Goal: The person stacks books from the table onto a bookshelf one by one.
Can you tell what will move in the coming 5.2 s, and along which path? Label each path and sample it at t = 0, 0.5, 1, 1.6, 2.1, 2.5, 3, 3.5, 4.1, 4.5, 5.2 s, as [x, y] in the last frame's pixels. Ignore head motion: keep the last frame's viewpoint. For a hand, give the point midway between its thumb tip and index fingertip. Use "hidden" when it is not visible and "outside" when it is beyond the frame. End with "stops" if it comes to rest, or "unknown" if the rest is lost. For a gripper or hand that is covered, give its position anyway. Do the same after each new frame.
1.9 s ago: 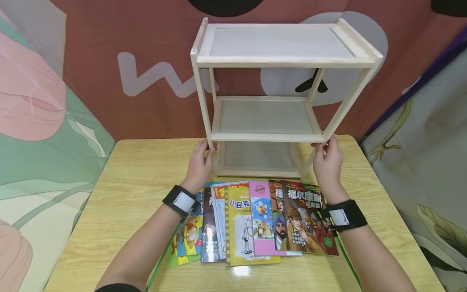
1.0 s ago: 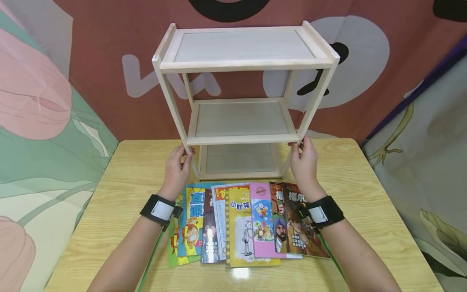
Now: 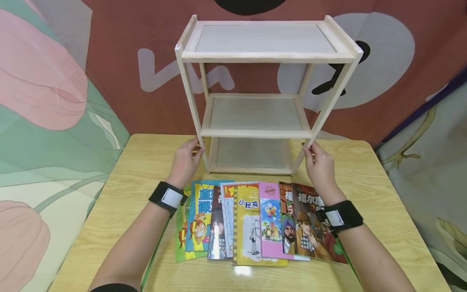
Sherlock Holmes book with green badge: [318, 222] [318, 222] [318, 222] [318, 222] [318, 222] [317, 222] [316, 223] [320, 222] [298, 208] [278, 217] [275, 220]
left hand: [205, 144] [206, 142] [206, 143] [207, 146] [215, 176] [219, 195] [223, 197] unknown
right hand: [307, 146] [306, 145] [306, 146] [305, 148] [299, 189] [303, 233] [303, 241] [318, 235] [312, 226] [287, 235] [285, 234]

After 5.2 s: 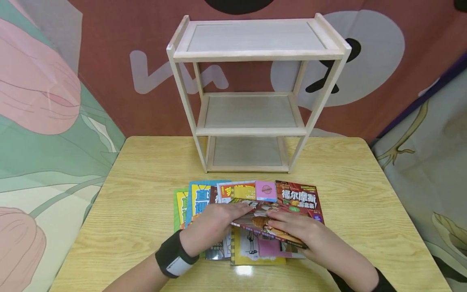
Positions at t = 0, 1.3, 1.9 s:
Sherlock Holmes book with green badge: [269, 218] [264, 196] [266, 147]
left hand: [245, 212] [242, 196] [245, 150]
right hand: [281, 233] [283, 200] [297, 147]

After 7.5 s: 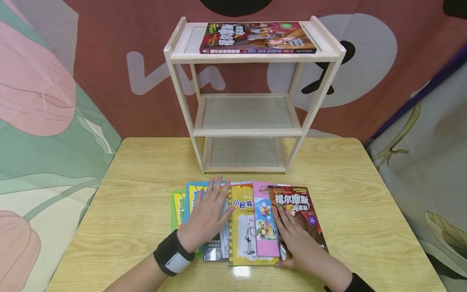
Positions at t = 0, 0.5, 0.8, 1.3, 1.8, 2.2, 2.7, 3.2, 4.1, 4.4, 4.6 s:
Sherlock Holmes book with purple badge: [297, 222] [294, 223] [297, 222] [301, 212] [283, 205] [268, 211] [266, 207] [255, 193] [253, 188] [257, 170] [258, 153]
left hand: [234, 194] [234, 194] [233, 193] [235, 193] [243, 195] [245, 203] [243, 203] [239, 193] [241, 187] [245, 174] [245, 158]
right hand: [276, 240] [280, 241] [282, 238] [296, 220] [286, 219] [275, 230] [274, 226] [271, 212] [277, 190] [280, 169] [281, 152]

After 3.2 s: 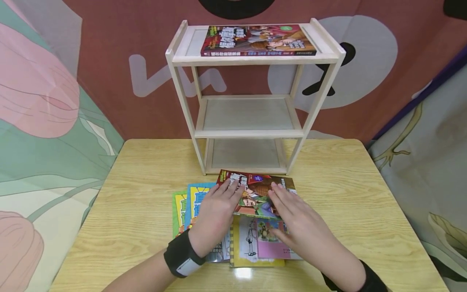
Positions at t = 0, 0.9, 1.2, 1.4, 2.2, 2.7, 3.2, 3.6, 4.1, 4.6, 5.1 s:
Sherlock Holmes book with purple badge: [256, 194] [254, 189] [258, 171] [259, 154] [253, 140] [252, 135] [251, 124] [250, 119] [249, 114] stops
left hand: [240, 194] [242, 188] [246, 175] [246, 159] [238, 146] [246, 148] [247, 137] [244, 129] stops
right hand: [272, 213] [278, 192] [280, 170] [282, 153] [271, 145] [263, 147] [262, 136] [262, 129] unknown

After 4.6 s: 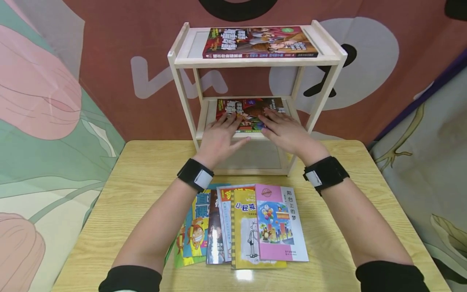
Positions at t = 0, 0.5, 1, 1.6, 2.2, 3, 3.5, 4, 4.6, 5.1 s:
left hand: [248, 128] [246, 126] [240, 138] [237, 177] [239, 202] [241, 204] [244, 202] unknown

